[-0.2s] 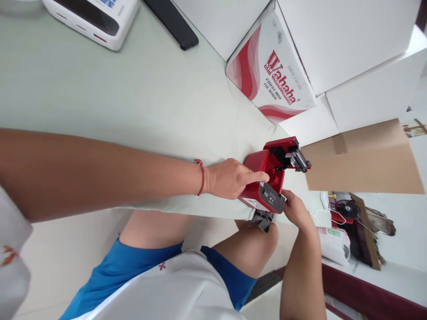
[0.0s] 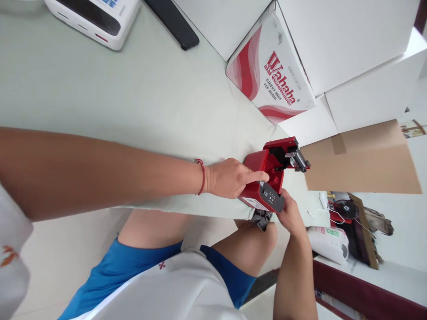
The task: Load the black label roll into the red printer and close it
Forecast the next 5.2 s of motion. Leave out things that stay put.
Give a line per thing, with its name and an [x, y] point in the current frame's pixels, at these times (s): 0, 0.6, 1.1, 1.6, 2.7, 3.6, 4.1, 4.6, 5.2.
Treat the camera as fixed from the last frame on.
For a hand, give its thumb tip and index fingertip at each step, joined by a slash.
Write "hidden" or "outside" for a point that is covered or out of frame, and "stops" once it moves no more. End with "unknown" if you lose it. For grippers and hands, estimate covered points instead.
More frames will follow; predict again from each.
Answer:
black label roll with short tail: hidden [302, 213] [272, 175] [274, 185] [279, 198] [271, 202] [276, 191] [305, 187] [286, 197]
left hand: [242, 182]/[263, 180] [243, 182]/[263, 179] [244, 182]/[264, 180] [244, 183]/[265, 180] [246, 174]/[273, 170] [248, 175]/[261, 185] [244, 178]/[259, 185] unknown
right hand: [272, 201]/[269, 191] [302, 220]/[297, 210] [273, 178]/[266, 174] [267, 178]/[261, 184] [290, 198]/[276, 185] [281, 220]/[270, 210] [278, 179]/[273, 174] [301, 194]/[300, 184] [282, 197]/[278, 188]

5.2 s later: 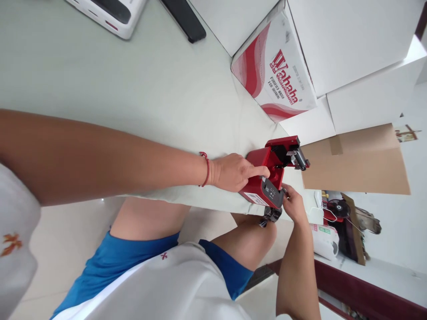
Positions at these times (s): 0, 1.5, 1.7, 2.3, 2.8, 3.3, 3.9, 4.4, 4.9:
black label roll with long crumpled tail: [264, 220] [273, 180] [273, 177] [272, 178] [274, 197] [274, 200] [277, 207] [273, 204] [272, 199]
left hand: [243, 176]/[263, 177] [247, 197]/[277, 189] [246, 199]/[276, 183] [249, 202]/[278, 187] [247, 209]/[271, 197] [244, 209]/[270, 202] [253, 195]/[274, 188] [255, 177]/[265, 181] [255, 174]/[262, 182]
right hand: [280, 194]/[276, 185] [270, 177]/[264, 175] [270, 178]/[262, 174] [270, 179]/[261, 176] [283, 166]/[277, 164] [291, 174]/[285, 168] [283, 189]/[270, 177] [281, 207]/[272, 195] [279, 210]/[270, 199]

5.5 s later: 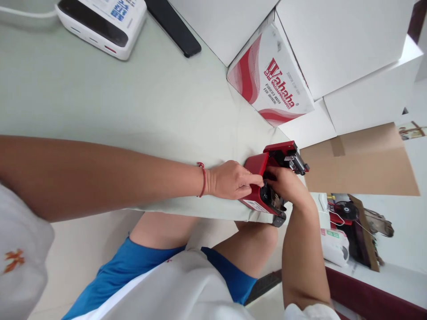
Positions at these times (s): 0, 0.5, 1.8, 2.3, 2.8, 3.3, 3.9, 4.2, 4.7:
black label roll with long crumpled tail: [272, 188] [297, 203] [260, 223] stops
black label roll with short tail: hidden hidden [275, 179] [273, 188] [273, 202] [276, 203] [277, 204] [270, 205] [274, 192]
left hand: [247, 184]/[260, 186] [248, 182]/[263, 181] [247, 183]/[263, 182] [248, 185]/[268, 182] [249, 191]/[265, 192] [248, 180]/[267, 176] [249, 179]/[262, 183] stops
right hand: [266, 180]/[259, 175] [297, 208]/[295, 199] [278, 184]/[271, 179] [268, 183]/[260, 185] [306, 162]/[307, 151] [290, 200]/[275, 187] [286, 208]/[276, 193] [282, 220]/[270, 209] [278, 183]/[271, 177]

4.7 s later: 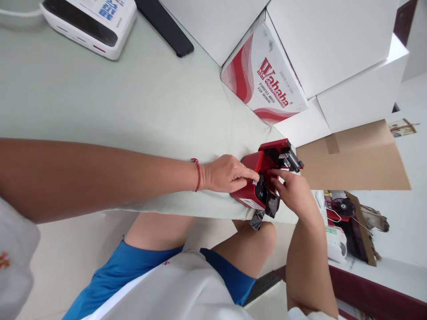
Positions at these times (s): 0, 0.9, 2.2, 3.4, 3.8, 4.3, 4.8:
black label roll with long crumpled tail: [257, 220] [257, 220] [270, 183] [266, 208] [266, 208] stops
black label roll with short tail: [271, 190] [281, 194] hidden hidden hidden hidden hidden
left hand: [244, 178]/[259, 181] [242, 178]/[259, 180] [245, 186]/[265, 182] [246, 203]/[260, 203] [245, 202]/[262, 201] [247, 180]/[260, 182] [249, 180]/[253, 187]
right hand: [274, 181]/[267, 175] [280, 194]/[278, 189] [271, 178]/[263, 175] [280, 186]/[271, 178] [279, 192]/[265, 180] [279, 202]/[271, 188] [279, 210]/[268, 202]

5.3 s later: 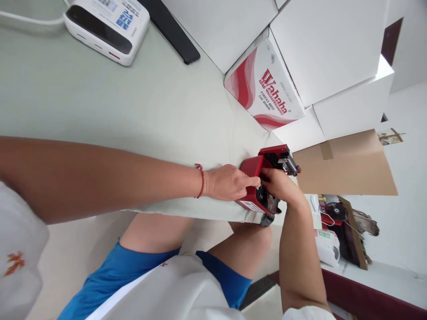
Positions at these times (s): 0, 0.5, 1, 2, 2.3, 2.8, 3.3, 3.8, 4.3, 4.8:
black label roll with long crumpled tail: [268, 187] [298, 206] [253, 222] stops
black label roll with short tail: hidden hidden hidden [265, 176] [266, 187] [272, 204] [272, 204] [272, 201] [266, 208] [267, 188]
left hand: [241, 185]/[254, 185] [241, 185]/[255, 184] [241, 186]/[256, 184] [242, 185]/[257, 184] [242, 185]/[256, 184] [242, 186]/[258, 184] [243, 180]/[263, 180] [245, 184]/[258, 188] stops
right hand: [261, 180]/[253, 177] [296, 209]/[291, 199] [275, 192]/[275, 188] [266, 182]/[258, 180] [262, 182]/[254, 184] [291, 166]/[292, 157] [284, 202]/[270, 188] [280, 204]/[270, 192] [278, 211]/[265, 203] [260, 181]/[253, 178]

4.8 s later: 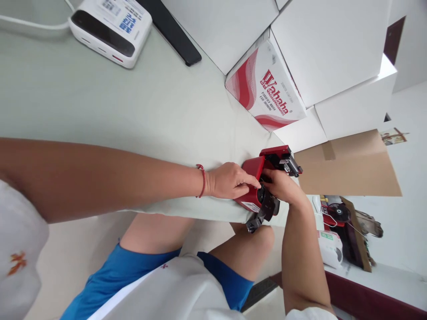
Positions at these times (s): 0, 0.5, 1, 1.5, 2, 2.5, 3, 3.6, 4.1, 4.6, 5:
black label roll with long crumpled tail: [254, 223] [254, 223] [254, 223] [298, 215] [268, 183] [270, 206] [268, 205] [278, 203] [284, 202] [268, 193] [266, 183]
black label roll with short tail: [268, 188] [299, 208] [274, 214] [269, 225] stops
left hand: [244, 185]/[259, 188] [246, 184]/[259, 183] [244, 184]/[260, 183] [244, 184]/[259, 182] [248, 186]/[264, 184] [252, 199]/[263, 205] [253, 197]/[261, 204] [243, 176]/[263, 181] [251, 177]/[257, 190] [242, 180]/[255, 188] [242, 182]/[256, 188]
right hand: [261, 182]/[254, 179] [300, 211]/[299, 205] [267, 204]/[263, 196] [297, 219]/[290, 207] [265, 183]/[259, 181] [277, 175]/[272, 171] [282, 186]/[277, 179] [281, 207]/[267, 188] [297, 205]/[295, 200] [276, 182]/[270, 179] [264, 184]/[260, 177]

